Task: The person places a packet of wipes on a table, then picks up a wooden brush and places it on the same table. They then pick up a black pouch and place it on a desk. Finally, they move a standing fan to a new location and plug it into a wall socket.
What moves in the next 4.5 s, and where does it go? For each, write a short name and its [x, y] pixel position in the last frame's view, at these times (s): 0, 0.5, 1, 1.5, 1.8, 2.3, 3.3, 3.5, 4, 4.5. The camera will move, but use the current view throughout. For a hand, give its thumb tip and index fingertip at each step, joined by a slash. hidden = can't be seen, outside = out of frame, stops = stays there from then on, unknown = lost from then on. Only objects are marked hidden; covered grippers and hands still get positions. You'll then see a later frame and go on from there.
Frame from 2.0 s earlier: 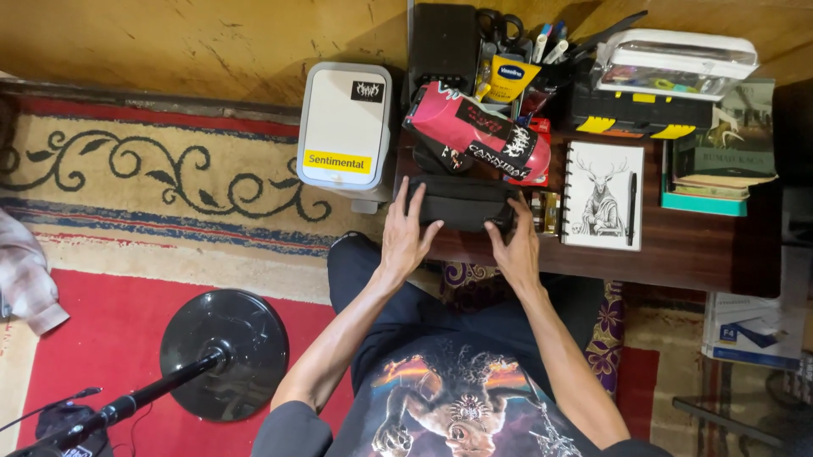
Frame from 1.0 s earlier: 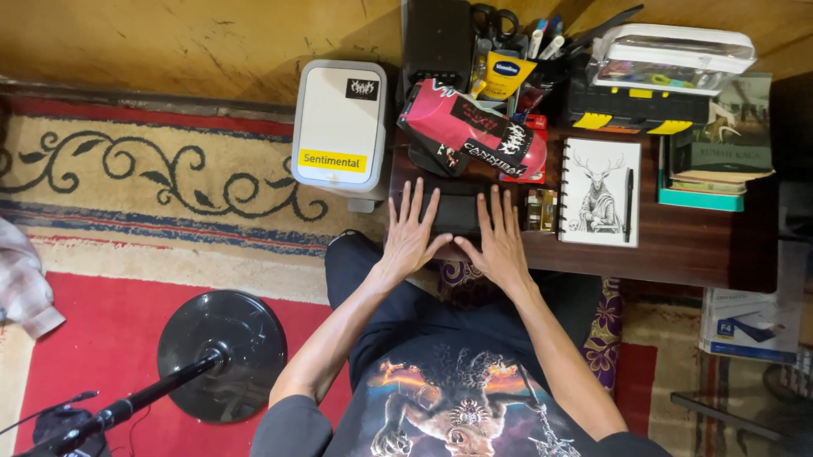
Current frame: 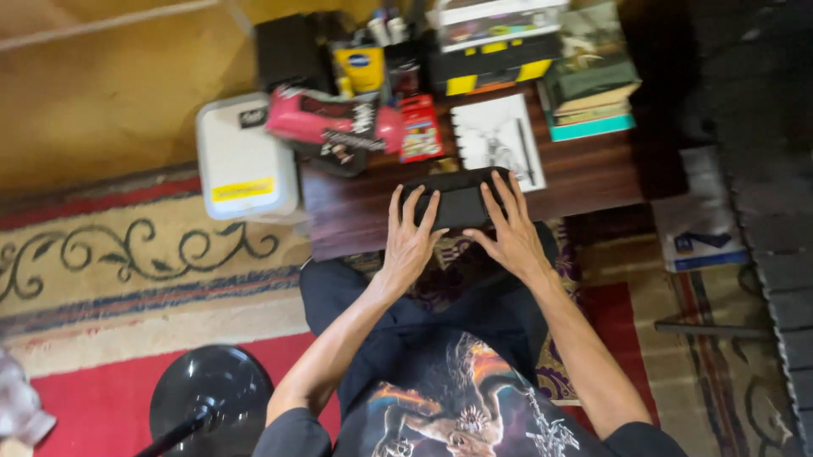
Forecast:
black zip pouch: [459, 202] [585, 170] [591, 163] [595, 167] [596, 163] stops
left hand: [445, 227]/[438, 193] [566, 194]/[571, 159] [567, 188]/[576, 151] [564, 186]/[571, 160] [567, 191]/[568, 163] [558, 191]/[571, 165] [554, 193]/[545, 142] [525, 197]/[512, 153] [483, 208]/[477, 169] [476, 211]/[470, 172]
right hand: [466, 228]/[479, 184] [586, 199]/[611, 159] [603, 187]/[625, 152] [610, 198]/[623, 161] [613, 196]/[618, 156] [586, 184]/[603, 154] [578, 189]/[600, 158] [554, 191]/[559, 171] [485, 196]/[506, 162] [477, 204]/[498, 168]

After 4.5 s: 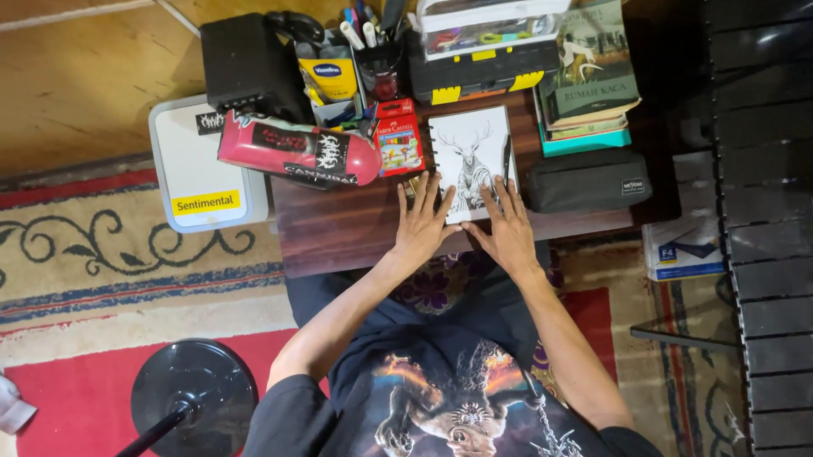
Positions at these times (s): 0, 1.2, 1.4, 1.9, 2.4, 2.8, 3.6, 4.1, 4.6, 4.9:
left hand: [459, 229]/[454, 189] [481, 236]/[470, 188] [530, 233]/[531, 189] [552, 218]/[559, 182] [549, 221]/[557, 184] [521, 223]/[525, 188] [458, 232]/[453, 191] [446, 228]/[444, 197] [447, 225]/[447, 195] [440, 230]/[426, 182]
right hand: [459, 225]/[483, 187] [525, 211]/[532, 196] [584, 207]/[609, 186] [594, 211]/[632, 188] [590, 214]/[627, 191] [549, 218]/[587, 194] [489, 224]/[502, 201] [475, 223]/[491, 196] [476, 219]/[493, 194] [468, 222]/[488, 197]

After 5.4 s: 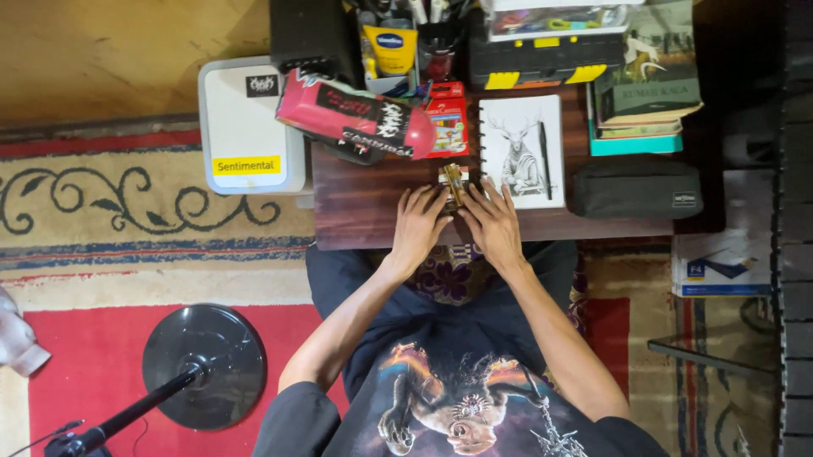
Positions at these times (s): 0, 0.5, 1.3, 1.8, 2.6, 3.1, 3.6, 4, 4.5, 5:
small shiny pack with gold lighter: [453, 185] [414, 182] [410, 182] [407, 184] [348, 188] [346, 189] [342, 188] [342, 188] [335, 187] [335, 187]
left hand: [452, 219]/[450, 188] [410, 213]/[408, 190] [406, 212]/[403, 190] [400, 213]/[400, 191] [347, 216]/[343, 194] [344, 214]/[341, 193] [341, 215]/[337, 193] [342, 217]/[337, 194] [338, 219]/[317, 190] [350, 237]/[332, 207]
right hand: [458, 211]/[458, 190] [417, 209]/[418, 189] [412, 207]/[419, 191] [407, 210]/[415, 194] [345, 215]/[350, 199] [341, 216]/[345, 199] [339, 216]/[344, 199] [339, 216]/[343, 199] [347, 219]/[352, 198] [376, 229]/[381, 205]

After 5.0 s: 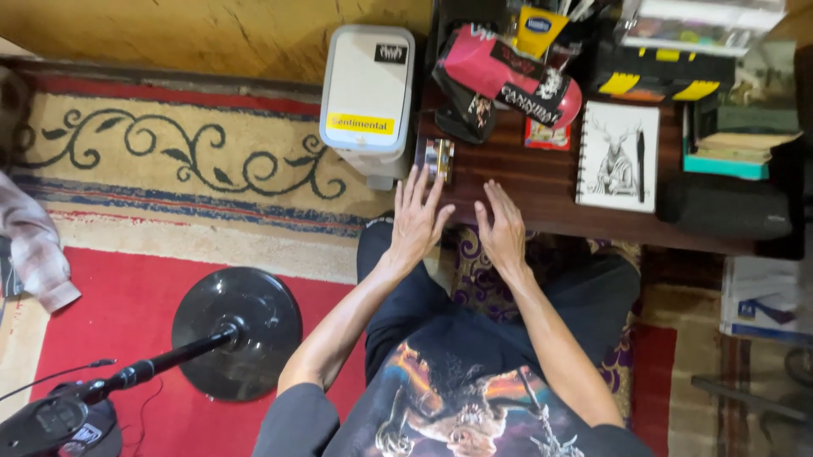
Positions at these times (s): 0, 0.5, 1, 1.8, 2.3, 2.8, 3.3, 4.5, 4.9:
left hand: [454, 207]/[443, 175] [451, 231]/[444, 232] [433, 235]/[397, 195] unknown
right hand: [477, 204]/[485, 183] [475, 229]/[481, 230] [436, 236]/[448, 182] unknown

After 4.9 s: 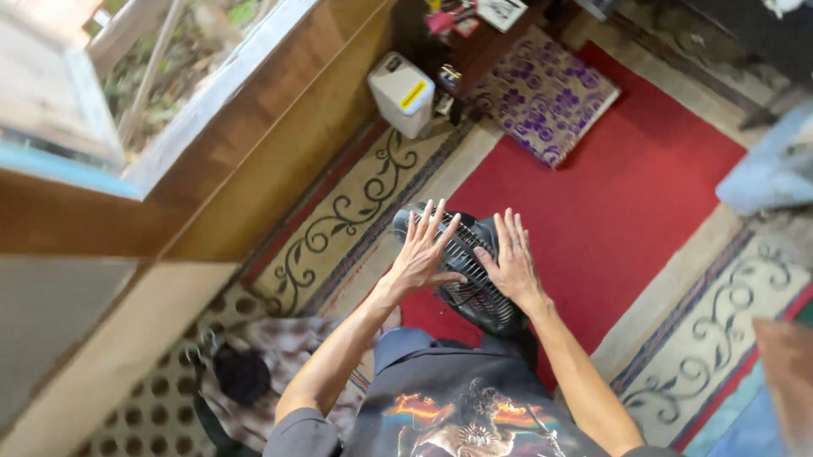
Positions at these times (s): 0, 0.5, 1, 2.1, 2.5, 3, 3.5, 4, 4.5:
black standing fan: [467, 267] [467, 267] [470, 268] [457, 267] [432, 261] [359, 261] [288, 264] [246, 265] [229, 271]
left hand: [467, 285]/[460, 216] [433, 291]/[469, 232] [435, 278]/[490, 233] [424, 281]/[458, 236] [389, 285]/[414, 232] [310, 298]/[309, 239] [232, 304]/[216, 248] [194, 306]/[166, 253] [174, 315]/[144, 267]
right hand: [474, 250]/[497, 215] [446, 300]/[503, 255] [454, 294]/[501, 249] [456, 294]/[471, 243] [427, 290]/[430, 234] [341, 289]/[321, 237] [250, 289]/[217, 242] [204, 285]/[163, 246] [185, 294]/[141, 258]

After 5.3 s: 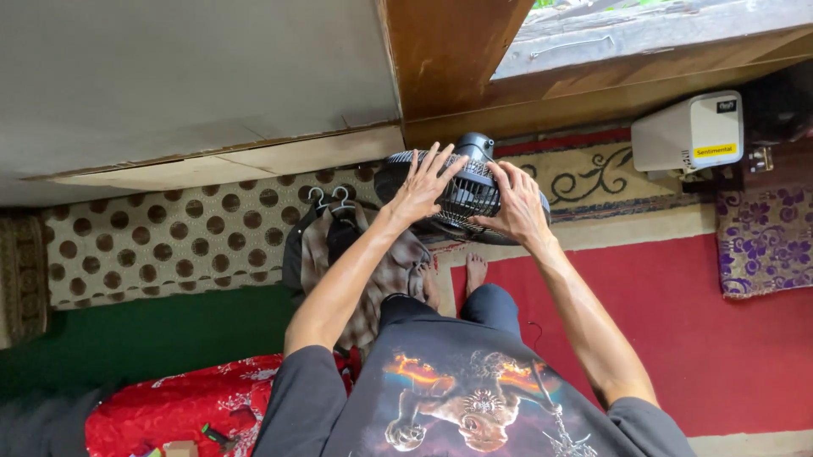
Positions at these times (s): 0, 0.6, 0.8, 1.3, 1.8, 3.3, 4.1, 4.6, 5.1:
black standing fan: [465, 190] [457, 198] [456, 200] [455, 197] [454, 193] [474, 210] [471, 207] [458, 208] [457, 200]
left hand: [434, 211]/[466, 159] [432, 221]/[457, 167] [429, 224]/[453, 172] [427, 222]/[452, 172] [425, 218]/[449, 160] [470, 179]/[467, 174] [456, 166]/[453, 168] [417, 178]/[410, 166] [390, 155]/[393, 162]
right hand: [474, 221]/[489, 162] [472, 233]/[482, 169] [466, 237]/[476, 173] [465, 236]/[476, 177] [457, 218]/[487, 165] [525, 199]/[526, 189] [498, 162]/[507, 153] [483, 150]/[495, 144] [478, 128]/[476, 125]

